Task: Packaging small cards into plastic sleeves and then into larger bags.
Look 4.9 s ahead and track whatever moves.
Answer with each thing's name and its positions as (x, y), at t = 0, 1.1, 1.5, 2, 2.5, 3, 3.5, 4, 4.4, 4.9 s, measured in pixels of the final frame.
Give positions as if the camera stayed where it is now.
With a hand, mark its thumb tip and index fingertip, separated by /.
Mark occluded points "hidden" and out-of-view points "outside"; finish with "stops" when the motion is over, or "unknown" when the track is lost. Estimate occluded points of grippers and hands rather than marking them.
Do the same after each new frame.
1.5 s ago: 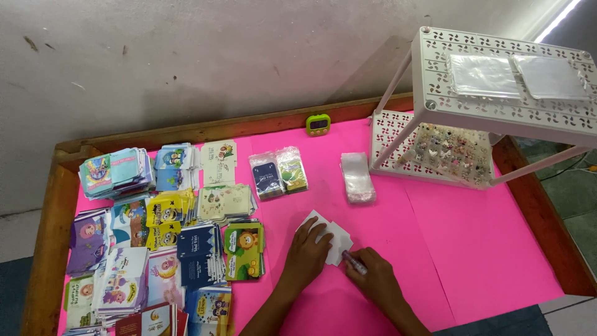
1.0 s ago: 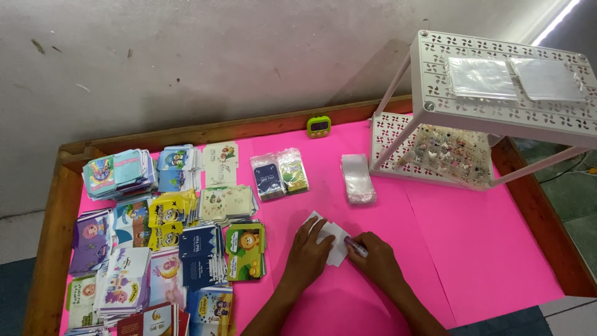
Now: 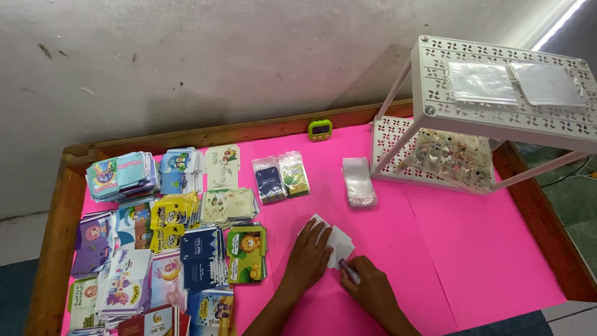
small purple glue stick: (350, 272) (385, 199) stops
left hand: (331, 246)/(331, 227) (333, 269)/(339, 248) (332, 261)/(336, 252) (329, 262)/(335, 259) (329, 266)/(335, 265) (328, 266)/(334, 265) (328, 265)/(336, 265) (329, 267)/(334, 263) stops
right hand: (342, 273)/(349, 271) (391, 210)/(410, 195) (343, 262)/(344, 257) (343, 260)/(347, 256) (349, 253)/(351, 247) (343, 259)/(350, 245) stops

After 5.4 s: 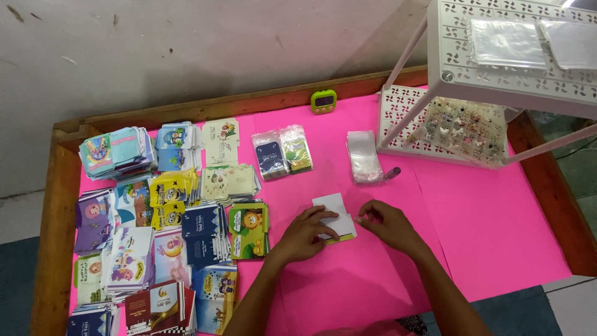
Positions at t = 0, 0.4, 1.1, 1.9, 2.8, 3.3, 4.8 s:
green lion-print card envelope with white inside: (334, 217) (333, 215) (334, 216) (333, 215) (337, 214) (329, 229) (329, 229)
left hand: (323, 242)/(335, 239) (324, 243)/(336, 234) (323, 242)/(336, 234) (323, 242)/(335, 233) (333, 245)/(342, 224) (333, 225)/(330, 223) (334, 223)/(338, 213)
right hand: (359, 221)/(359, 216) (336, 247)/(342, 257) (349, 242)/(356, 251) (331, 244)/(338, 253) (373, 219)/(376, 228) (345, 228)/(351, 202) (361, 230)/(348, 214)

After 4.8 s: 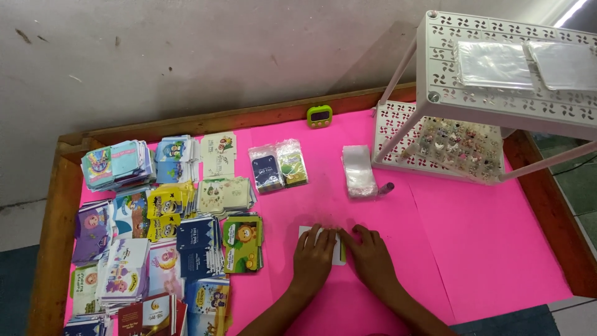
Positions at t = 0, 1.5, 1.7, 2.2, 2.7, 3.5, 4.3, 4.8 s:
left hand: (328, 240)/(332, 230) (326, 255)/(331, 232) stops
right hand: (356, 247)/(343, 230) (362, 242)/(341, 228) (363, 243)/(341, 227) (358, 242)/(349, 231) (330, 227)/(337, 239) (341, 229)/(348, 240) stops

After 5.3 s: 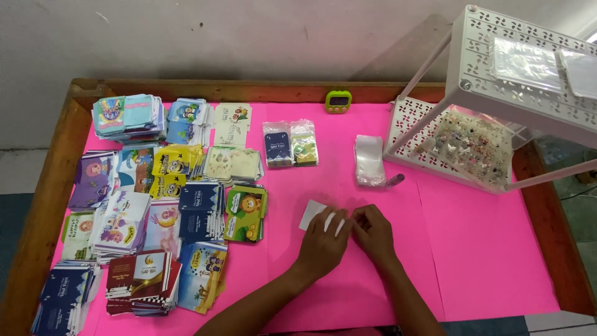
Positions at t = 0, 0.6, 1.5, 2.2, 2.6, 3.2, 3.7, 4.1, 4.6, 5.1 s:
green lion-print card envelope with white inside: (324, 220) (341, 193) (349, 194) (347, 204) (349, 204) (351, 205) (341, 200) (341, 200) (337, 195) (337, 196)
left hand: (343, 227)/(350, 216) (362, 245)/(362, 245) (338, 218)/(334, 224) (343, 217)/(337, 220) (339, 216)/(344, 218) (344, 222)/(342, 216) (331, 210)/(331, 208) (330, 210)/(331, 207) stops
right hand: (351, 221)/(353, 221) (356, 211)/(356, 201) (354, 212)/(353, 213) (364, 204)/(354, 196) (353, 207)/(350, 201) (346, 211)/(348, 205) (338, 213)/(342, 203) stops

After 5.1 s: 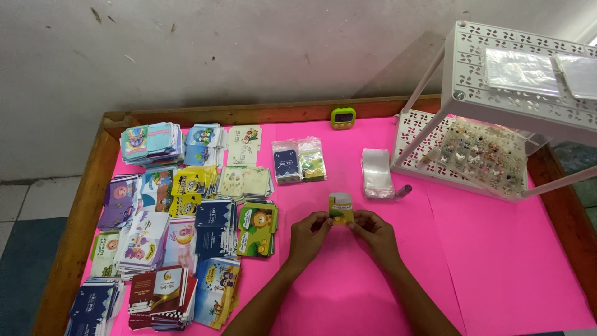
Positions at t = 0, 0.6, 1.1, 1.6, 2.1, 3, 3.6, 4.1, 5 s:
green lion-print card envelope with white inside: (340, 208) (340, 209) (339, 209) (349, 219) (350, 222) (351, 222) (352, 222) (350, 219) (346, 213)
left hand: (330, 218)/(332, 218) (330, 219)/(330, 217) (329, 218)/(330, 217) (336, 228)/(336, 226) (336, 230)/(337, 228) (336, 232)/(337, 230) (338, 232)/(338, 231) (339, 228)/(337, 231) (335, 224)/(335, 224)
right hand: (346, 225)/(349, 215) (345, 226)/(349, 216) (345, 227)/(349, 216) (344, 224)/(353, 227) (350, 216)/(353, 225) (355, 212)/(353, 221) (355, 213)/(352, 220) (358, 216)/(352, 219) (356, 217)/(352, 215)

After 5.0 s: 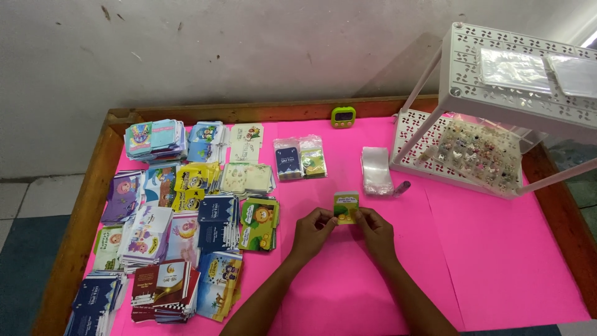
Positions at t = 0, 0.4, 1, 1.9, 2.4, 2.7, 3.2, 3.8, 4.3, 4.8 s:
green lion-print card envelope with white inside: (346, 208) (350, 214) (339, 234) (338, 242) (329, 230) (330, 225) (346, 235) (342, 247) (354, 239) (360, 231)
left hand: (335, 219)/(335, 218) (339, 222)/(337, 221) (339, 221)/(335, 211) (337, 223)/(338, 223) (318, 211)/(321, 211) (316, 207)/(319, 209) (331, 230)/(328, 229) (334, 231)/(335, 230) (338, 245)/(335, 242) (338, 244)/(333, 244)
right hand: (357, 212)/(352, 211) (360, 210)/(356, 209) (344, 223)/(340, 222) (344, 228)/(341, 231) (348, 231)/(345, 234) (350, 219)/(345, 219) (350, 216)/(351, 216) (338, 231)/(340, 226) (353, 219)/(351, 222) (366, 209)/(365, 215)

